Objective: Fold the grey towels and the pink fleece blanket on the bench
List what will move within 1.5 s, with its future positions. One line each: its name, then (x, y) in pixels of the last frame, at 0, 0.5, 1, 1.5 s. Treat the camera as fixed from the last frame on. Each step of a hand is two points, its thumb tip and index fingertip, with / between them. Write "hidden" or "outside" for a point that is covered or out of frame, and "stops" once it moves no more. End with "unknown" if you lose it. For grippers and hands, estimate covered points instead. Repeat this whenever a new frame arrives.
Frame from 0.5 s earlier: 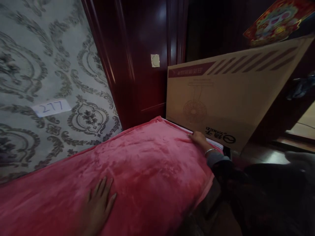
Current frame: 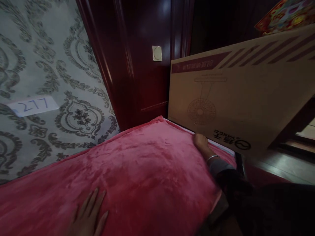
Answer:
pink fleece blanket: (125, 180) (123, 180) (118, 178) (116, 176)
left hand: (101, 214)/(103, 194) (103, 212)/(104, 193) (104, 206)/(105, 189) (103, 206)/(104, 189)
right hand: (191, 137)/(192, 136) (188, 143)/(189, 138) (225, 153)/(229, 154) (224, 155)/(226, 156)

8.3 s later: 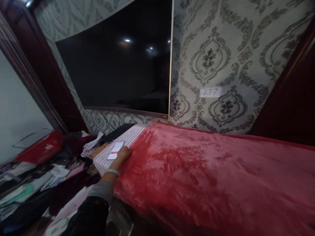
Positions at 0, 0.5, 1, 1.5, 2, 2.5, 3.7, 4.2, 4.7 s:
pink fleece blanket: (226, 177) (227, 182) (236, 189) (235, 190) (239, 189) (233, 187) (266, 212) (303, 186) (239, 180)
left hand: (132, 151)/(129, 150) (132, 146)/(130, 149) (130, 136)/(129, 139) (136, 143)/(135, 141) (133, 142)/(132, 139) (127, 131)/(125, 133) (128, 103)/(126, 103) (125, 76)/(125, 79) (144, 105)/(143, 107)

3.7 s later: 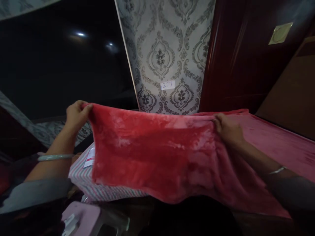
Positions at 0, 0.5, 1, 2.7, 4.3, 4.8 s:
pink fleece blanket: (197, 154) (210, 133) (189, 144) (190, 143) (194, 147) (188, 146)
left hand: (91, 106)/(90, 107) (80, 81)/(81, 83) (111, 105)/(111, 108) (118, 157)/(113, 161) (119, 141)/(117, 140) (115, 154)/(114, 156)

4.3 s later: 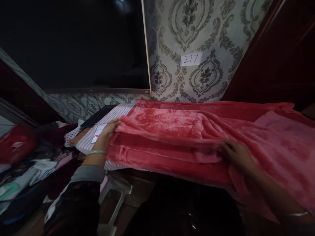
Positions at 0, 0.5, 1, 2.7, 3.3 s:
pink fleece blanket: (212, 141) (203, 138) (200, 138) (202, 138) (195, 133)
left hand: (124, 121)/(123, 121) (121, 134)/(119, 136) (118, 136)/(118, 137) (137, 125)/(139, 126) (136, 113)/(133, 113)
right hand: (222, 143)/(218, 144) (219, 158)/(211, 156) (216, 161)/(209, 156) (183, 139)/(178, 134) (172, 139)/(167, 132)

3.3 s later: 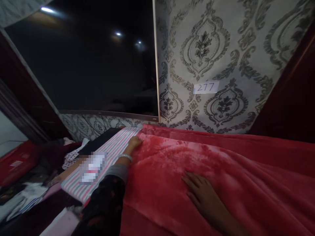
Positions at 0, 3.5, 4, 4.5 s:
pink fleece blanket: (221, 180) (230, 195) (233, 209) outside
left hand: (142, 141)/(139, 140) (190, 177)/(186, 170) (211, 153)/(204, 151) unknown

